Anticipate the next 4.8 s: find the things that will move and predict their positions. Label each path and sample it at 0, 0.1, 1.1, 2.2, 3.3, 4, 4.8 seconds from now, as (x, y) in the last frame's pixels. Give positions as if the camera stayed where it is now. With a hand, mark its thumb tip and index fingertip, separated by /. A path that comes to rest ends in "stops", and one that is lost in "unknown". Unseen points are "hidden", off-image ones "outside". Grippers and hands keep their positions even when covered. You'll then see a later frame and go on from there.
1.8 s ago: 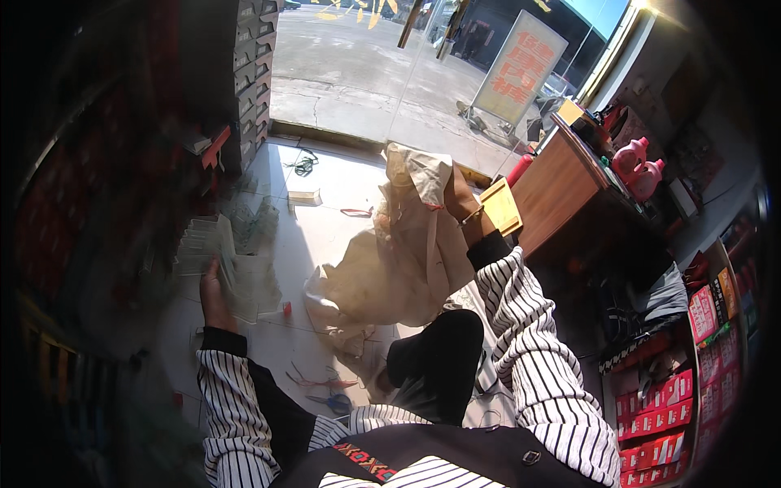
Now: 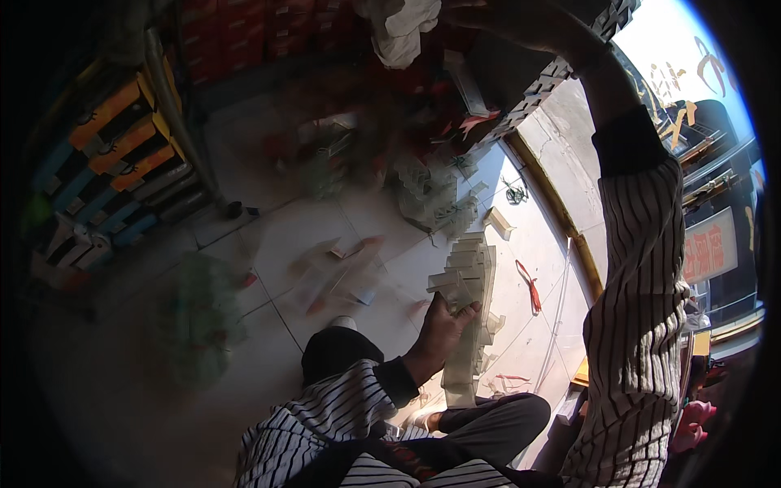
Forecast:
stack of clear plastic stands: (467, 305) (469, 308) (438, 312) (426, 296) stops
clear plastic shoe stand: (474, 333) (474, 333) (474, 333) (474, 333) (470, 294) (458, 306) (458, 306)
clear plastic shoe stand: (480, 350) (480, 350) (480, 350) (480, 350) (473, 285) (466, 287) (466, 287)
left hand: (477, 304)/(467, 281) (478, 308)/(468, 285) (434, 303)/(431, 285) (424, 282)/(421, 272) (435, 340)/(442, 318) (433, 315)/(432, 293) (423, 325)/(428, 293)
right hand: (475, 48)/(467, 39) (465, 93)/(456, 76) (440, 431)/(437, 422) (384, 356)/(386, 355) (447, 299)/(444, 297) (397, 348)/(392, 349) (444, 338)/(443, 342)

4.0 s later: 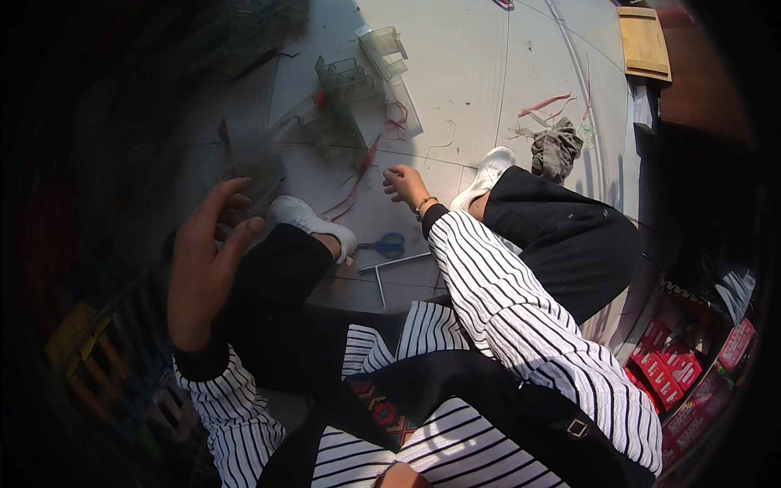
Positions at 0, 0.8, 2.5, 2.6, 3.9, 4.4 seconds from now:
gray cleaning rag: (555, 150) (555, 150) (609, 160) (606, 158) (411, 41) (561, 69)
left hand: (259, 221)/(246, 183) (246, 264)/(228, 206) (313, 222)/(308, 203) (312, 223)/(307, 204) (275, 61)/(289, 34) outside
right hand: (383, 173)/(384, 174) (424, 117)/(430, 120) (595, 163)/(599, 168) (580, 146)/(584, 149) outside (673, 59)/(659, 38)

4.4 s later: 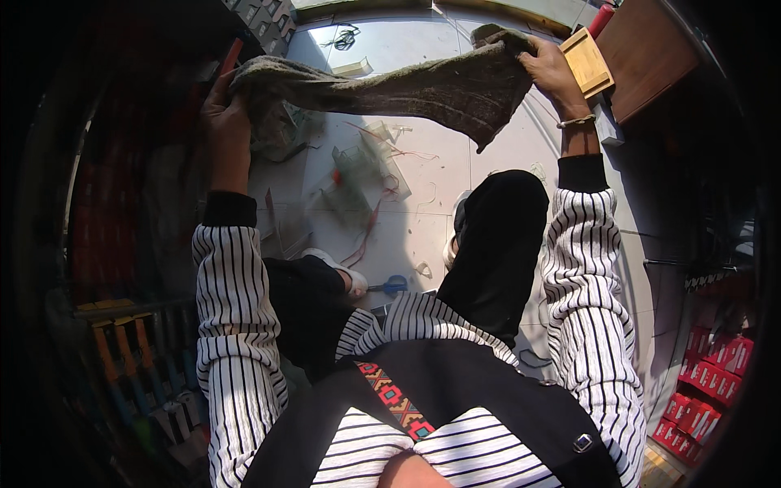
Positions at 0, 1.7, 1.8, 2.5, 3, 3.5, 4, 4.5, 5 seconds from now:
clear plastic shoe stand: hidden (388, 156) (390, 157) (302, 94) (286, 120) (304, 108) (284, 135) (305, 111) (308, 137)
gray cleaning rag: (403, 91) outside outside (332, 98) (347, 76) (341, 76) (344, 76) (324, 77) (344, 78)
left hand: (246, 79)/(253, 66) (383, 149)/(383, 150) (378, 139)/(378, 141) (303, 88)/(327, 82) (358, 102)/(344, 79) (341, 115)/(340, 97) (373, 124)/(357, 86) (291, 114)/(313, 98) (291, 111)/(319, 94)
right hand: (502, 43)/(502, 38) (489, 71)/(492, 49) (489, 72)/(494, 49) (340, 119)/(340, 76) (365, 84)/(372, 73) (350, 97)/(360, 72) (383, 76)/(370, 80) (349, 92)/(346, 74) (379, 62)/(377, 56)

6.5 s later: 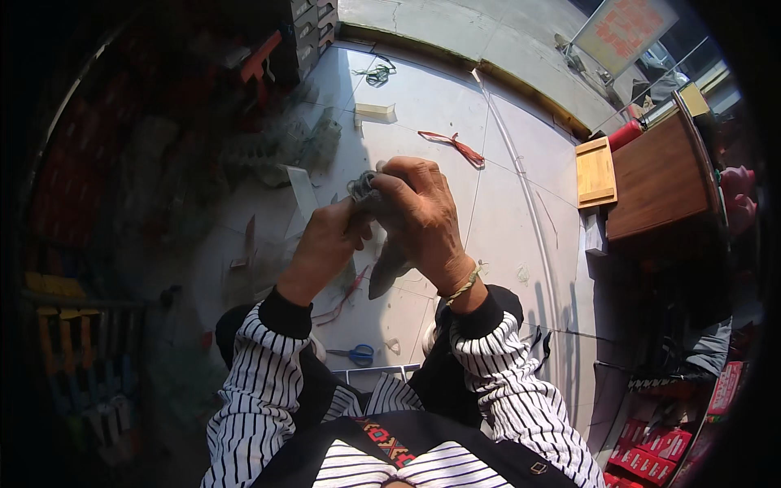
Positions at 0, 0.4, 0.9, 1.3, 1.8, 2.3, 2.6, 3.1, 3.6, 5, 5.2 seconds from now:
clear plastic shoe stand: (311, 205) (307, 206) (313, 192) (322, 203) (329, 185) (327, 192) (305, 171) (305, 163) (327, 166) (294, 185) (281, 188)
gray cleaning rag: (381, 226) (368, 208) (396, 239) (411, 195) (354, 187) (377, 166) (361, 175) (356, 166) (394, 157) (367, 175) (371, 199)
left hand: (363, 221)/(368, 219) (359, 224)/(363, 221) (367, 210)/(366, 206) (290, 168)/(337, 181) (313, 172)/(355, 160) (322, 178)/(344, 161) (268, 165)/(288, 142) (273, 164)/(291, 148) (279, 163)/(291, 154) (328, 166)/(343, 144) (321, 164)/(329, 141)
right hand: (384, 206)/(387, 176) (380, 216)/(367, 195) (400, 214)/(385, 194) (416, 177)/(419, 159) (364, 190)/(368, 163) (385, 171)/(390, 151) (375, 178)/(383, 158) (351, 170)/(364, 145) (395, 142)/(402, 121) (374, 168)/(378, 152) (368, 175)/(376, 156)

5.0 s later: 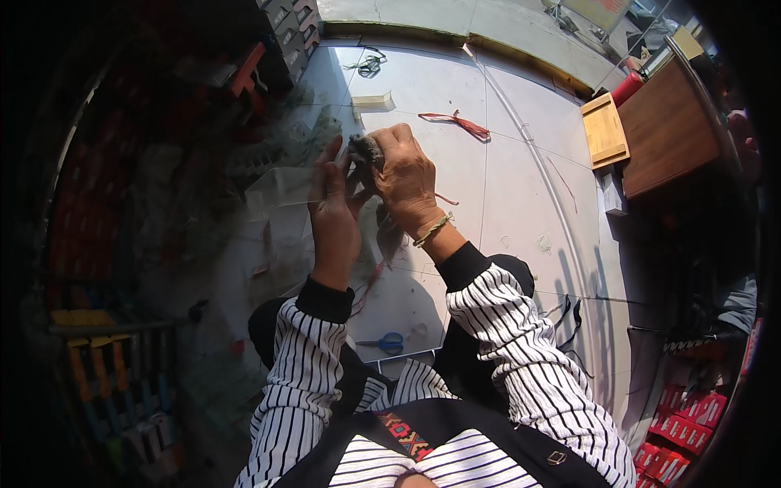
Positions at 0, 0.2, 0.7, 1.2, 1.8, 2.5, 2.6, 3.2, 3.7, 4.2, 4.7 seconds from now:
clear plastic shoe stand: (295, 185) (284, 191) (276, 194) (275, 186) (409, 116) (312, 132) (331, 116) (372, 115) (344, 163) (357, 158) (356, 173)
gray cleaning rag: (366, 165) (373, 187) (356, 179) (383, 185) (430, 141) (307, 195) (338, 190) (363, 160) (353, 239) (339, 202) (335, 192)
left hand: (323, 163)/(336, 139) (317, 161)/(323, 139) (303, 165)/(309, 140) (275, 164)/(302, 133) (439, 233)/(422, 189) (288, 171)/(312, 147) (315, 175)/(338, 153) (346, 181)/(356, 149) (296, 171)/(317, 161) (313, 175)/(328, 159) (313, 181)/(345, 171)
right hand: (371, 157)/(373, 140) (366, 165)/(371, 145) (355, 179)/(360, 154) (400, 129)/(379, 139) (441, 115)/(444, 113) (319, 215)/(322, 198) (344, 171)/(349, 161) (362, 152)/(371, 144) (328, 201)/(328, 188) (337, 189)/(338, 184) (332, 198)/(333, 197)

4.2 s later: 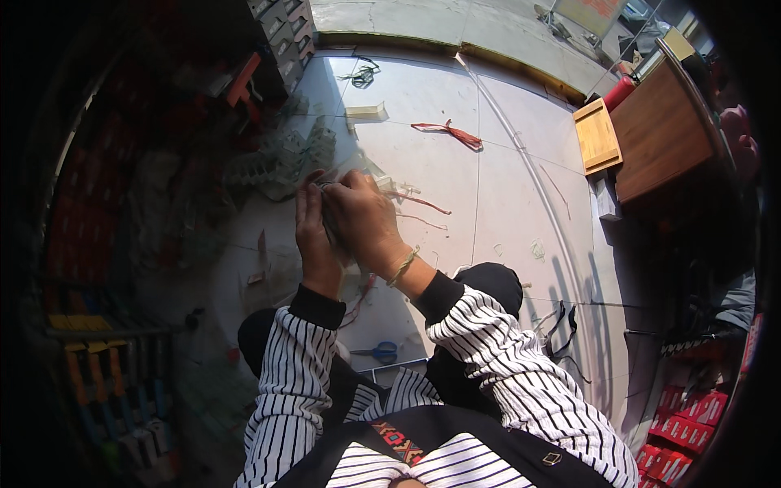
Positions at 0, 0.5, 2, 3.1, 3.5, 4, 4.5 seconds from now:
clear plastic shoe stand: (349, 171) (349, 184) (353, 220) (365, 234) (363, 241) (350, 237) (383, 271)
gray cleaning rag: (332, 213) (328, 204) (333, 183) (329, 210) (389, 276) (369, 192) (370, 177)
left hand: (306, 188)/(321, 172) (306, 193)/(338, 183) (313, 192)/(327, 176) (285, 190)/(330, 179) (333, 201)/(343, 191) (314, 191)/(318, 179) (355, 203)/(361, 188)
right hand: (330, 200)/(331, 195) (325, 209)/(326, 208) (336, 203)/(328, 183) (334, 218)/(322, 200) (345, 230)/(333, 228) (369, 186)/(364, 161) (366, 163)/(371, 163)

